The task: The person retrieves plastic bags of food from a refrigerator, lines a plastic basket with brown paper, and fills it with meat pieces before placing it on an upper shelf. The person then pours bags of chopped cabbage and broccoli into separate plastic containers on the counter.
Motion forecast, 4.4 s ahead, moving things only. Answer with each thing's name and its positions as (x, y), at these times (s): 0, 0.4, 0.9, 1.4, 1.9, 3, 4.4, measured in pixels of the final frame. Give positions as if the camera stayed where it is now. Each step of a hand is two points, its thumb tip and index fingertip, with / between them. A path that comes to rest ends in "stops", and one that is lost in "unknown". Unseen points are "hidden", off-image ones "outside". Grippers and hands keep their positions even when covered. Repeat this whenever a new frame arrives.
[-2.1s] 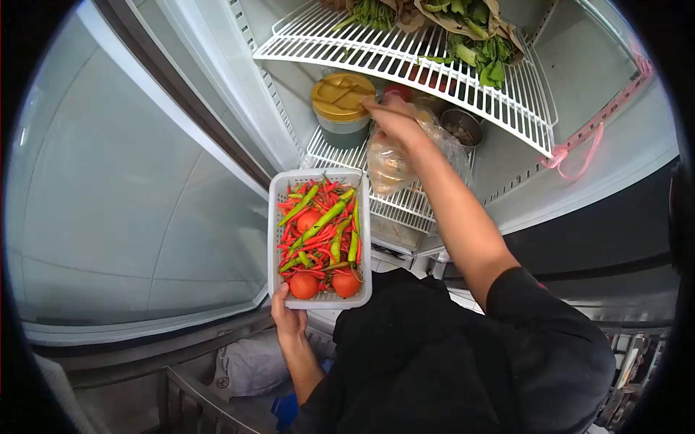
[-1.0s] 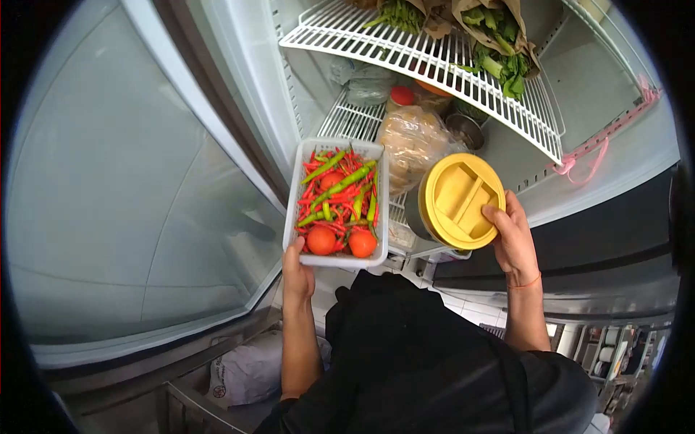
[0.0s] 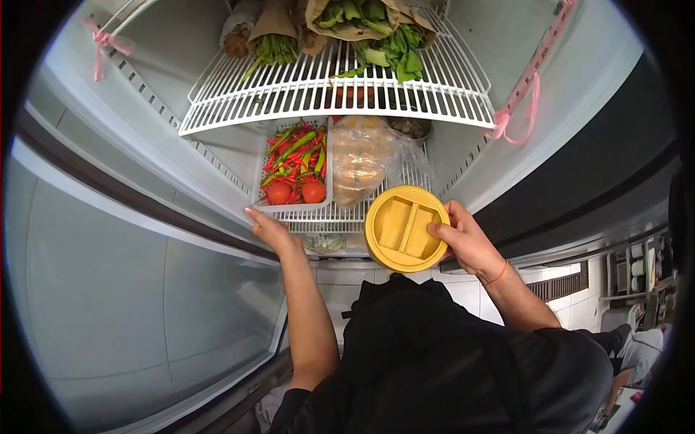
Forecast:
round container with yellow lid: (407, 229) (399, 199) (415, 168) (418, 167) (424, 174) stops
bagged chopped cabbage and broccoli: (326, 242) (326, 242) (326, 242) (326, 242) (326, 242) (319, 250) (316, 259)
left hand: (248, 208)/(266, 213) (399, 250)/(368, 208) (386, 212)/(364, 182) (363, 244)/(345, 228) (378, 267)/(363, 254) (307, 275)/(318, 265) (319, 271)/(311, 270)
right hand: (432, 224)/(436, 219) (425, 203)/(429, 208) (421, 188)/(409, 198) (385, 234)/(378, 243) (387, 288)/(386, 288) (316, 263)/(320, 252) (332, 281)/(327, 276)

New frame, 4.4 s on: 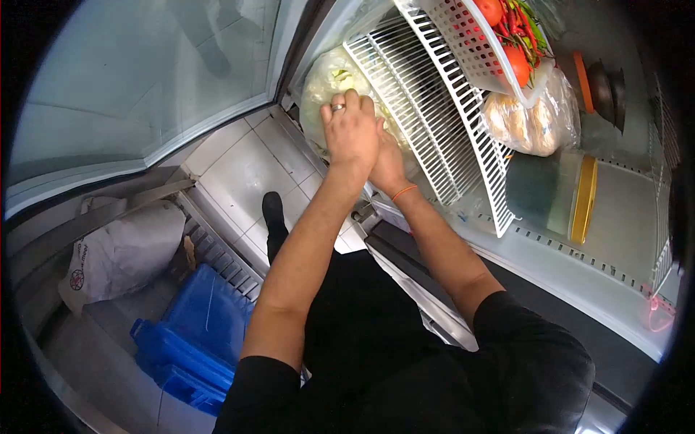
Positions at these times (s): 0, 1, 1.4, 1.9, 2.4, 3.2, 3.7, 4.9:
bagged chopped cabbage and broccoli: (339, 95) (257, 208) (222, 216) (234, 208) (236, 205) (256, 210) (242, 212) (293, 225)
clear bag of pale meat pieces: hidden (396, 130) (396, 130) (396, 130) (396, 130) (396, 130) (396, 130) (414, 162)
left hand: (375, 117)/(365, 100) (257, 193)/(259, 207) (212, 218)/(218, 224) (221, 214)/(227, 218) (232, 209)/(236, 214) (252, 217)/(257, 223) (239, 221)/(242, 226) (320, 254)/(319, 230)
right hand: (356, 149)/(360, 134) (412, 115)/(421, 113) (410, 140)/(413, 138) (406, 133)/(410, 132) (400, 148)/(399, 150) (429, 132)/(433, 130) (409, 152)/(420, 151) (446, 199)/(443, 194)

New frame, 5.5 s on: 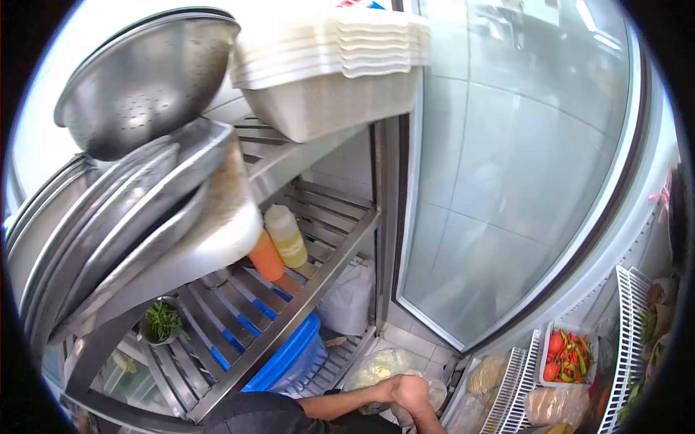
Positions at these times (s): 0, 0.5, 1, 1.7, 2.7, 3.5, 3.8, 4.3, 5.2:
bagged chopped cabbage and broccoli: (380, 372) (350, 359) (329, 357) (316, 377) (315, 366) (299, 369) (297, 376) (305, 400) outside
clear bag of pale meat pieces: (426, 396) (394, 386) (381, 366) (366, 367) (364, 366) (350, 365) (349, 368) (354, 388) outside
large white perforated plastic basket: (329, 38) (329, 38) (317, 35) (320, 24) (314, 36) (316, 15) outside outside hidden
blue, green and white plastic packets: (362, 4) (362, 4) hidden hidden outside outside (258, 13) (257, 19) hidden
left hand: (407, 398)/(417, 378) (374, 370)/(369, 370) (356, 355)/(349, 360) (339, 368)/(331, 374) (337, 360)/(333, 365) (322, 360)/(318, 369) (321, 364)/(317, 373) (329, 395)/(323, 400) outside
right hand: (394, 385)/(396, 385) (399, 242)/(396, 220) (258, 33)/(289, 10) outside outside/(351, 2) outside outside outside (229, 23)/outside

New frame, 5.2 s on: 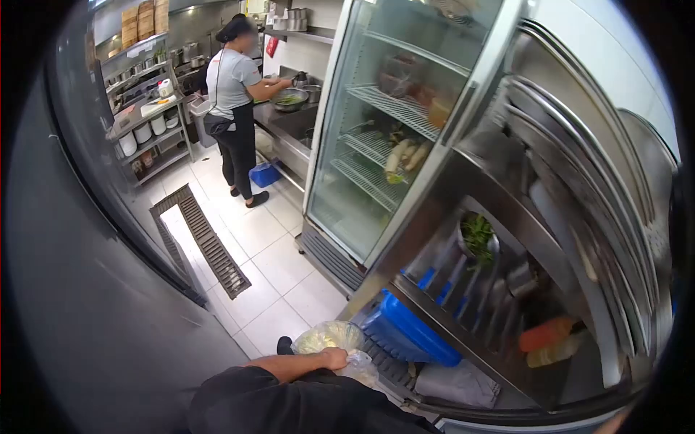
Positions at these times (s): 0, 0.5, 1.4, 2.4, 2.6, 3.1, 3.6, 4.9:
bagged chopped cabbage and broccoli: (326, 341) (233, 284) (168, 184) (121, 132) (109, 138) (68, 173) (44, 185) hidden
clear bag of pale meat pieces: (361, 371) (267, 297) (190, 168) (134, 121) (117, 128) (73, 162) (49, 176) hidden
left hand: (348, 361)/(340, 359) (257, 286)/(254, 292) (172, 167)/(173, 178) (122, 123)/(124, 130) (105, 132)/(108, 138) (66, 167)/(70, 171) (42, 182)/(43, 187) unknown

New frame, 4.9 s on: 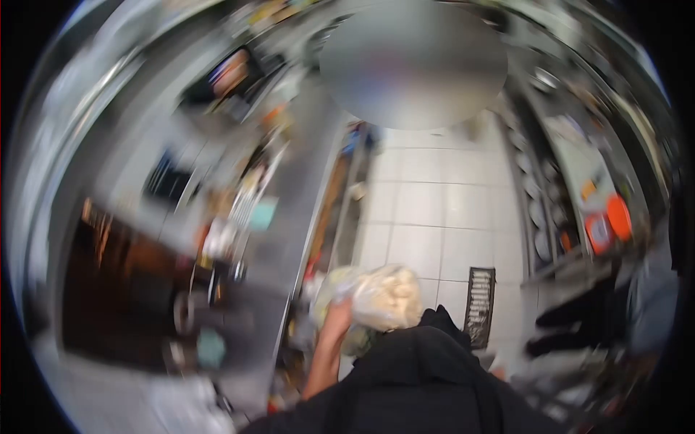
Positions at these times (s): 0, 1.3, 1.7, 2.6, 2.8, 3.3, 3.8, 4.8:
bagged chopped cabbage and broccoli: (337, 304) (426, 89) (439, 62) (476, 27) (485, 25) (505, 27) stops
clear bag of pale meat pieces: (387, 297) (439, 79) (451, 57) (493, 19) (504, 21) (514, 32) stops
large white perforated plastic basket: hidden (498, 51) (510, 41) (530, 46) (530, 46) (530, 46) (530, 46) (532, 60)
left hand: (350, 294)/(353, 292) (429, 51)/(427, 57) (443, 35)/(441, 38) (485, 4)/(485, 7) (497, 5)/(496, 8) (513, 19)/(514, 21) (513, 20)/(514, 21) (513, 34)/(516, 31)
right hand: (490, 365)/(503, 362) (512, 44)/(514, 47) (507, 34)/(507, 37) (526, 38)/(526, 43) (525, 37)/(525, 43) (525, 43)/(524, 49) (542, 58)/(542, 63) (528, 45)/(534, 48)

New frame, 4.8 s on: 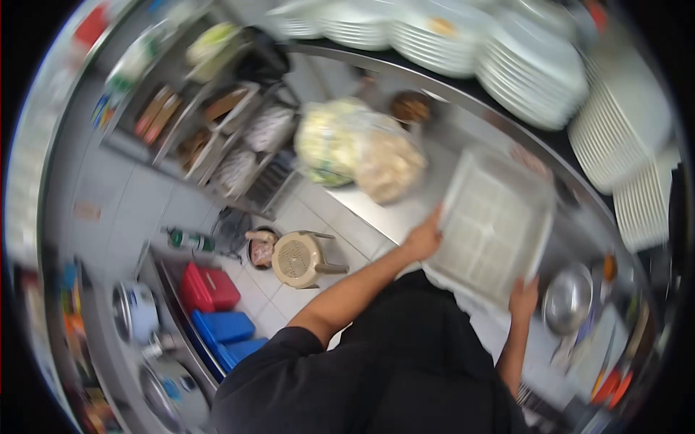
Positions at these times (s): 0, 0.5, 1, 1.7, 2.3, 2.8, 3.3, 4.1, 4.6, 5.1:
large white perforated plastic basket: (491, 228) (490, 233) (497, 212) stops
left hand: (439, 233)/(437, 200) (397, 245)/(399, 225) (347, 358)/(339, 350) outside outside outside outside outside outside outside
right hand: (521, 277)/(536, 273) (498, 253)/(515, 241) (355, 334)/(345, 320) (360, 416)/(355, 407) (396, 418)/(395, 414) (391, 400)/(391, 396) outside outside outside outside

